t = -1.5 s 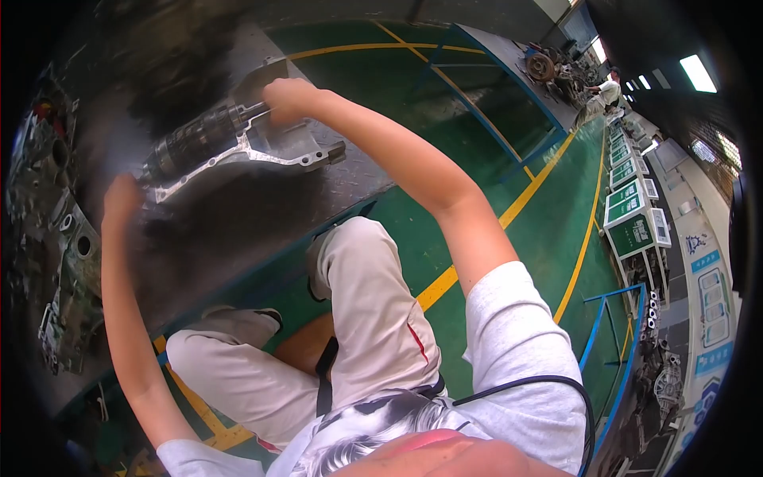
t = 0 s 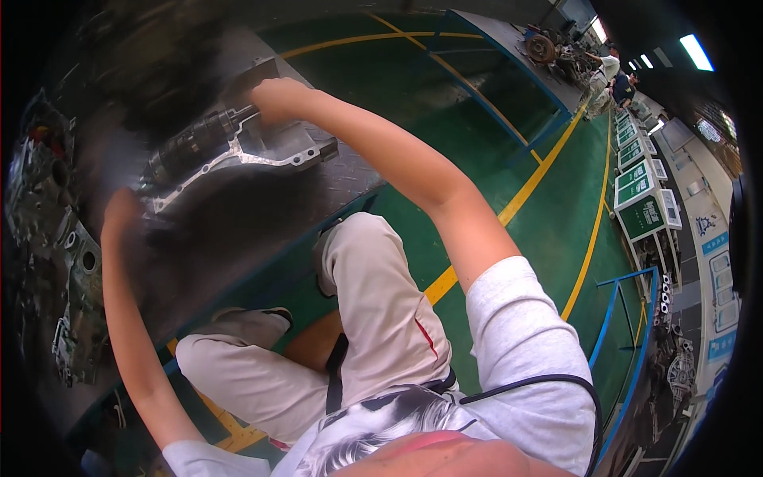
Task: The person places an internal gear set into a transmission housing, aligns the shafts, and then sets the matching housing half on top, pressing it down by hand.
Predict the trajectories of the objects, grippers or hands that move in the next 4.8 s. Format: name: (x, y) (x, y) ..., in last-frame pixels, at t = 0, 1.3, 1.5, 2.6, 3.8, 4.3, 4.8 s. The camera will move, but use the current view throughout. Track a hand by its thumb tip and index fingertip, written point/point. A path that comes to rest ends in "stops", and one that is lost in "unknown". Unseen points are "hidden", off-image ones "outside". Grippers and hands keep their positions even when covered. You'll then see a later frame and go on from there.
right hand: (265, 123)/(265, 113) (259, 132)/(258, 118) (258, 131)/(256, 120) (273, 114)/(272, 109) (270, 115)/(268, 113) (272, 115)/(270, 112) (276, 105)/(272, 104)

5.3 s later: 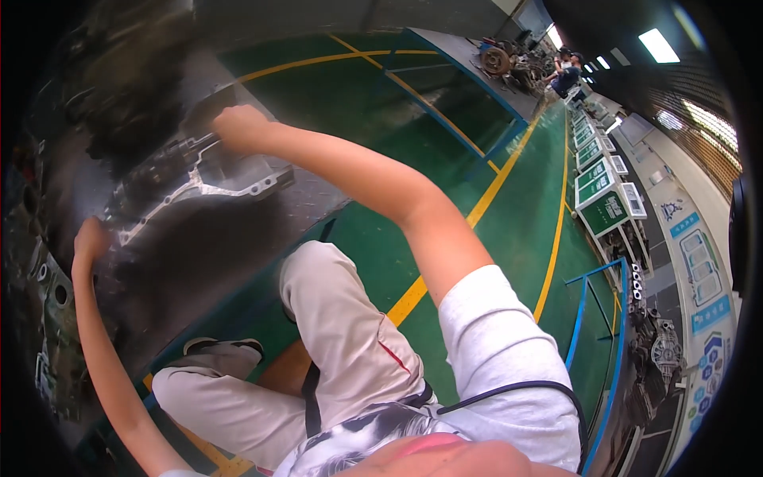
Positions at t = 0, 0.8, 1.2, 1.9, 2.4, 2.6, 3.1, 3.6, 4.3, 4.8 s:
steel gear shaft set: (157, 176) (148, 178) (146, 179) (147, 178) (147, 180) (155, 181) (165, 169) (163, 174) (144, 187) (144, 186)
left hand: (107, 234)/(98, 229) (95, 230)/(91, 227) (94, 231)/(91, 228) (94, 226)/(92, 222) (94, 231)/(92, 229) (107, 229)/(106, 229) (115, 225)/(113, 223) (114, 227)/(111, 227) (105, 233)/(99, 230) (105, 230)/(100, 230)
right hand: (229, 140)/(229, 139) (222, 148)/(221, 140) (220, 152)/(220, 141) (223, 153)/(224, 142) (219, 153)/(221, 141) (234, 151)/(235, 140) (243, 131)/(240, 127) (191, 128)/(182, 112) (173, 194)/(159, 166) (173, 192)/(155, 164)

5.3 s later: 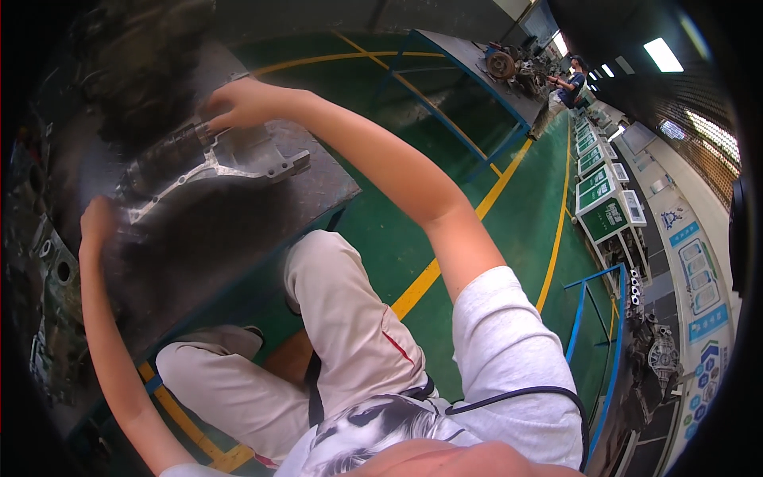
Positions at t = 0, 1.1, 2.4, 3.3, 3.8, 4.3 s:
left hand: (113, 211)/(109, 210) (106, 214)/(101, 211) (118, 230)/(110, 230) (114, 215)/(110, 211) (112, 208)/(105, 210) (116, 236)/(111, 235)
right hand: (211, 132)/(210, 109) (247, 132)/(242, 124) (247, 113)/(238, 108) (249, 128)/(248, 123) (246, 121)/(245, 117) (245, 115)/(245, 112)

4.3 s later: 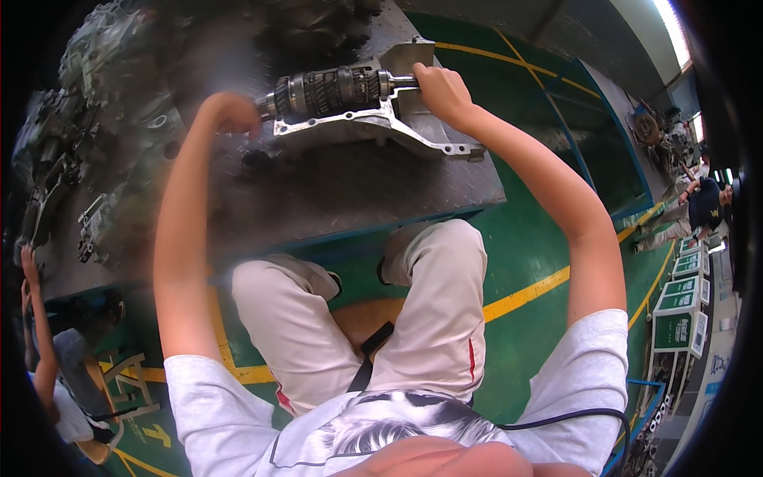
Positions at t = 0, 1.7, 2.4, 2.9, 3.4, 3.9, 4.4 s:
left hand: (248, 137)/(243, 134) (254, 115)/(250, 110) (255, 112)/(251, 109) (262, 114)/(257, 112) (264, 116)/(260, 110) (259, 122)/(248, 113) (256, 116)/(251, 112)
right hand: (424, 82)/(425, 80) (377, 92)/(374, 70) (424, 96)/(429, 86) (429, 91)/(433, 82) (423, 94)/(428, 84) (429, 90)/(428, 86) (427, 88)/(430, 82)

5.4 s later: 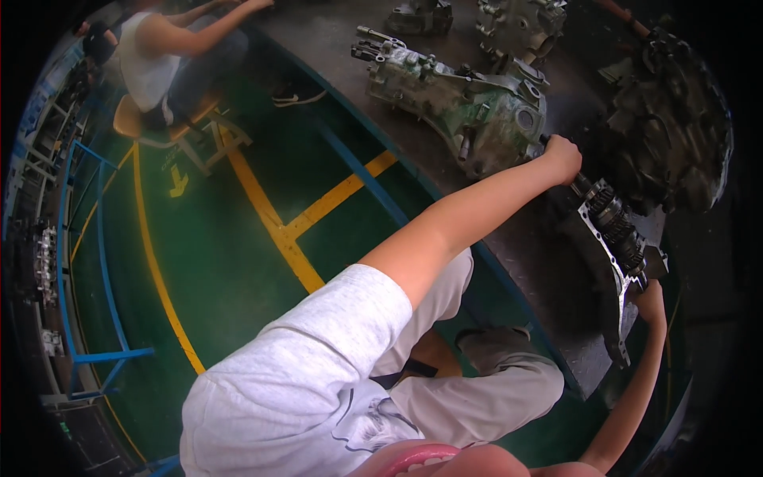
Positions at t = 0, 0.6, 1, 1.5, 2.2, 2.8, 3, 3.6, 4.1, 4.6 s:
left hand: (565, 176)/(566, 167) (565, 173)/(565, 166) (561, 176)/(560, 166) (550, 173)/(548, 172) (547, 173)/(544, 167) (549, 173)/(544, 167) (548, 175)/(544, 168) (556, 169)/(554, 160) (545, 168)/(544, 161) (546, 172)/(543, 161)

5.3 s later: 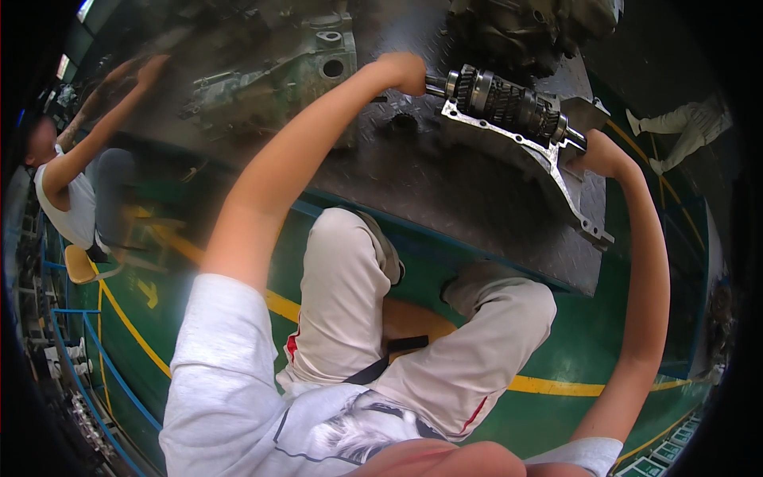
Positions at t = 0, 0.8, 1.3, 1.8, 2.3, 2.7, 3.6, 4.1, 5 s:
right hand: (573, 166)/(586, 154) (574, 168)/(583, 153) (577, 167)/(585, 152) (577, 169)/(583, 157) (578, 167)/(586, 159) (587, 171)/(595, 165) (584, 164)/(591, 152) (587, 155)/(591, 146) (594, 148)/(592, 143)

